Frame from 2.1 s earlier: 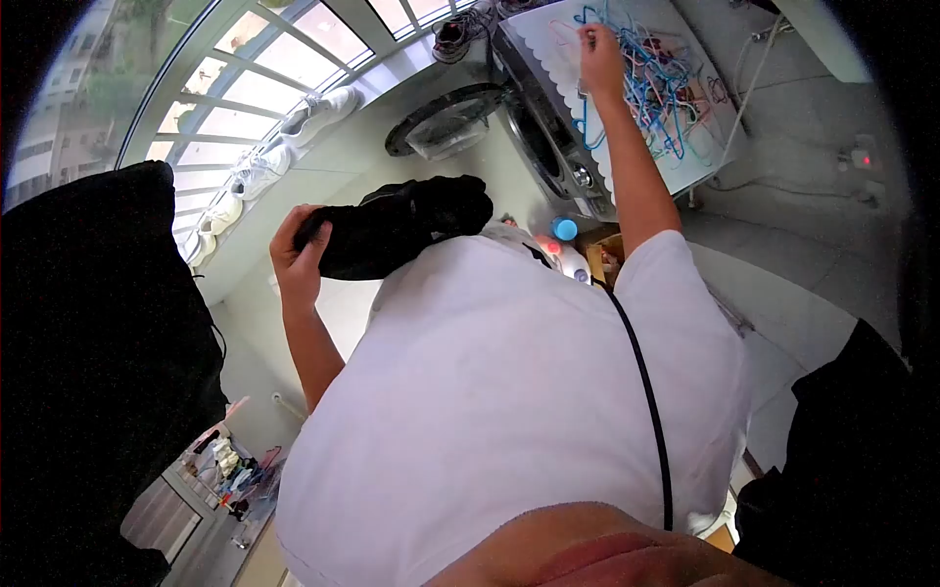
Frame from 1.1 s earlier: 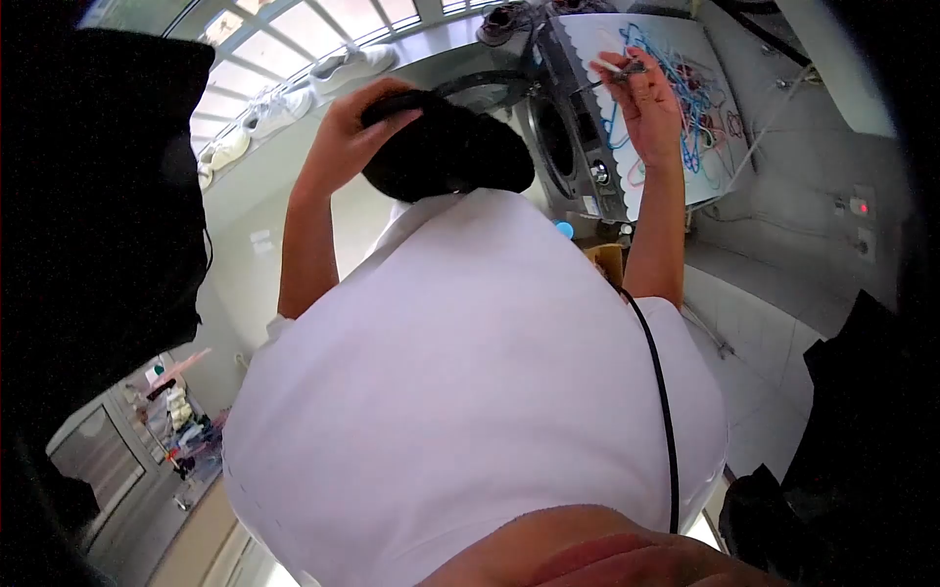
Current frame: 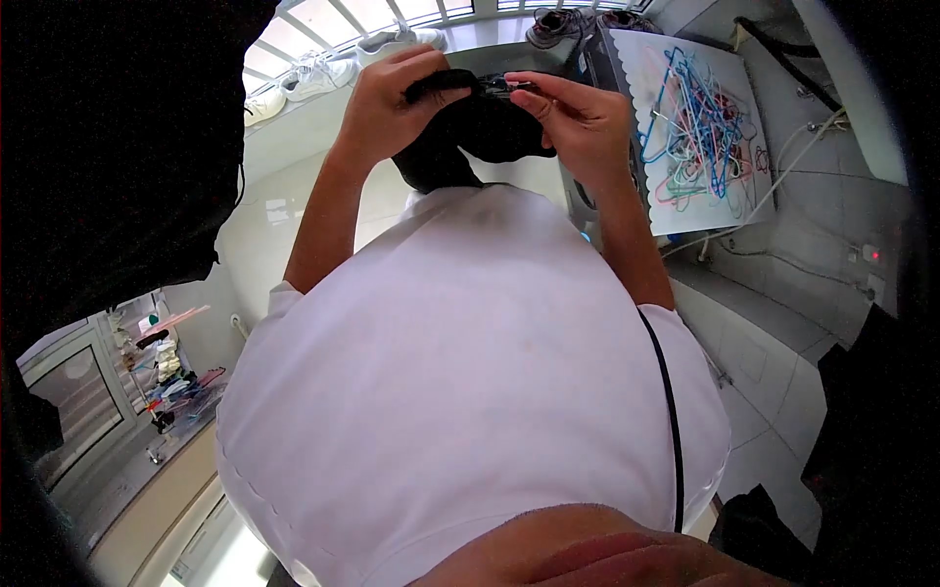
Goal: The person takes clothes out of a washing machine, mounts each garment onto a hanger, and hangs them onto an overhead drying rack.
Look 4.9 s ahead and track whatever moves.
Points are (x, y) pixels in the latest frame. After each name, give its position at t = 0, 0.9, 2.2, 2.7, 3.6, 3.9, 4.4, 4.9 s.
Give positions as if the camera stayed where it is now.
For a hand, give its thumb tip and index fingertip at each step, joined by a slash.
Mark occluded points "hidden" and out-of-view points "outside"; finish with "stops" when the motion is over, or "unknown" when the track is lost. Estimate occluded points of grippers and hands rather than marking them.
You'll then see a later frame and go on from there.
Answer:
black trousers: (463, 128) (468, 92) (452, 112) (544, 162) (549, 211) (523, 229) (398, 238) (300, 174)
metal clip hanger: (496, 85) (509, 42) (440, 43) (521, 108) (554, 170) (493, 190) (236, 204) hidden
left hand: (464, 92)/(456, 76) (440, 47)/(429, 40) (323, 66)/(328, 72) (515, 132)/(514, 100) (539, 181)/(529, 172) (516, 209)/(497, 169) (351, 203)/(343, 173) unknown
right hand: (518, 98)/(512, 77) (658, 97)/(706, 89) (561, 84)/(564, 69) (547, 132)/(557, 111) (568, 191)/(575, 164) (522, 200)/(544, 187) (325, 243)/(315, 183) unknown

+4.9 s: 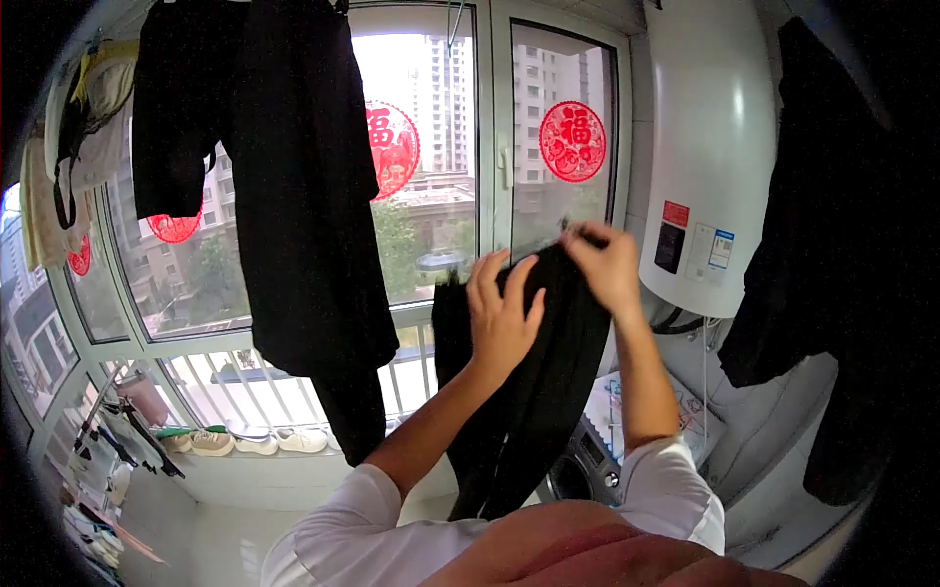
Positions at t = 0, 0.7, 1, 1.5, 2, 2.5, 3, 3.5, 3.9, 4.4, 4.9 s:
black trousers: (526, 374) (563, 105) (559, 118) (559, 121) (567, 375) stops
metal clip hanger: (507, 252) outside outside outside hidden hidden hidden hidden hidden hidden hidden
left hand: (539, 293)/(530, 261) (586, 171)/(573, 127) (566, 188)/(558, 149) (570, 190)/(563, 152) (555, 306)/(539, 277) (557, 388)/(542, 359) (529, 469)/(524, 461) (529, 501)/(527, 497) (535, 475)/(530, 482) (548, 490)/(554, 488) (528, 476)/(538, 482)
right hand: (568, 239)/(575, 233) outside outside outside (574, 206)/(615, 166) (500, 450)/(501, 431) (556, 488)/(562, 483) (554, 475)/(561, 474) (535, 493)/(537, 489) (578, 480)/(560, 485) (571, 485)/(560, 489)

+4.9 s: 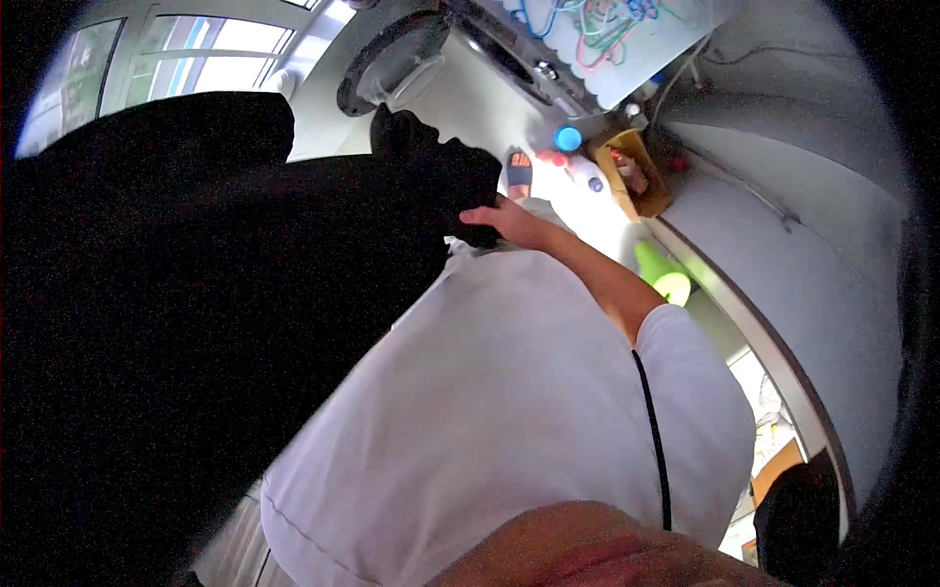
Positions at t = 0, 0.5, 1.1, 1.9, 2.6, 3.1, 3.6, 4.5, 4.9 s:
black skirt with white label: (441, 176) (452, 186) (377, 280) (345, 402) (343, 478) (383, 437) (399, 441) (423, 448) (406, 452)
green wire hanger: hidden hidden hidden hidden (428, 377) (473, 295) (466, 338) (453, 418) (468, 390)
left hand: (397, 188)/(420, 183) (370, 189)/(391, 177) (337, 261)/(326, 238) (303, 402)/(288, 378) (295, 476)/(290, 484) (319, 483)/(303, 484) unknown
right hand: (461, 213)/(452, 206) (534, 159)/(538, 168) outside unknown

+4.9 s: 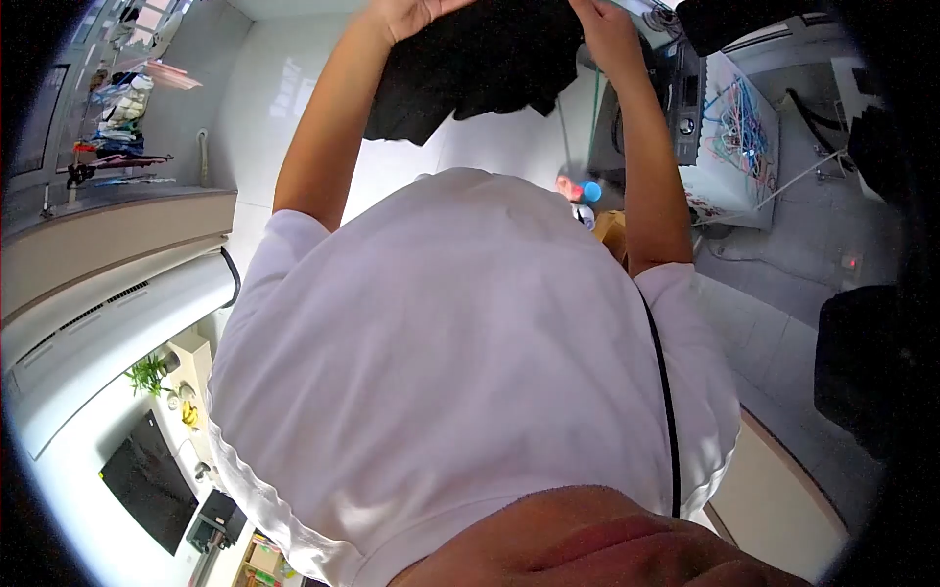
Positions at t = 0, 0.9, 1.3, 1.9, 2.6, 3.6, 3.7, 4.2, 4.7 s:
black skirt with white label: (477, 62) (485, 87) (466, 83) (475, 78) (488, 71) (527, 66) (540, 73) (632, 70) (711, 31)
green wire hanger: (599, 110) (637, 112) (660, 84) hidden hidden outside outside outside hidden
right hand: outside/(584, 25) (666, 30)/(653, 34) (806, 184)/(771, 99) unknown

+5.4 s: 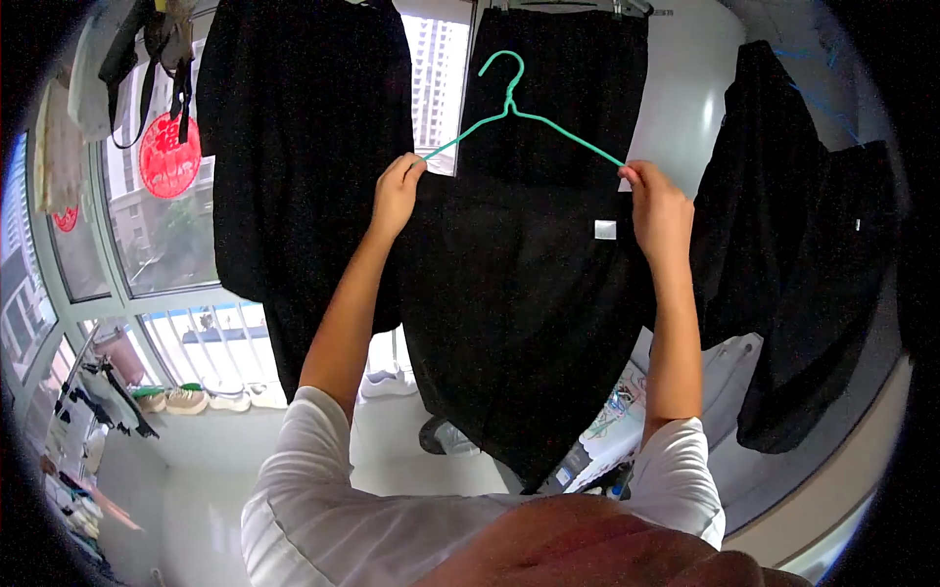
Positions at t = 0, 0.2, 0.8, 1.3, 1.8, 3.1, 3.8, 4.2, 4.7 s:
black skirt with white label: (517, 308) (507, 297) (496, 297) (480, 286) (486, 273) (469, 168) (470, 331) hidden hidden
green wire hanger: (511, 114) (498, 116) (511, 94) (502, 87) (506, 52) (498, 2) hidden hidden hidden
left hand: (419, 164)/(418, 167) (415, 164)/(414, 165) (412, 142)/(412, 145) (390, 131)/(394, 133) (402, 105)/(392, 83) (487, 247)/(476, 199) (519, 443)/(527, 437) (491, 514)/(498, 507) (496, 498)/(496, 498)
right hand: (631, 169)/(635, 168) (603, 162)/(608, 156) (570, 129)/(579, 122) (597, 158)/(605, 151) (618, 113)/(622, 110) (534, 1)/outside (491, 352)/(521, 309) (477, 481)/(479, 455) (520, 479)/(523, 469)

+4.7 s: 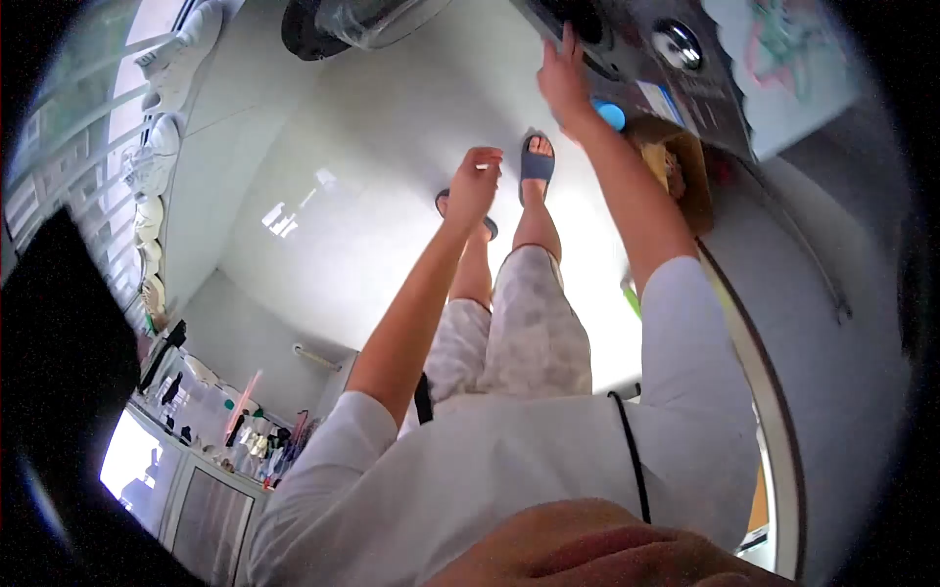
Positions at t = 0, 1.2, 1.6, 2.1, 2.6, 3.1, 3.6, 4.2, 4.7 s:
small black garment: hidden (520, 280) (604, 296) (522, 321) (473, 395) (528, 342) (439, 427) (459, 439) (429, 451)
left hand: (494, 161)/(496, 155) (478, 294)/(469, 249) (437, 313)/(401, 282) (495, 407)/(461, 367) (451, 426)/(468, 384) (447, 398)/(453, 369) (409, 447)/(396, 411) (415, 453)/(403, 425) (388, 461)/(366, 432)
right hand: (546, 62)/(547, 37) (598, 252)/(556, 238) (832, 262)/(785, 278) unknown

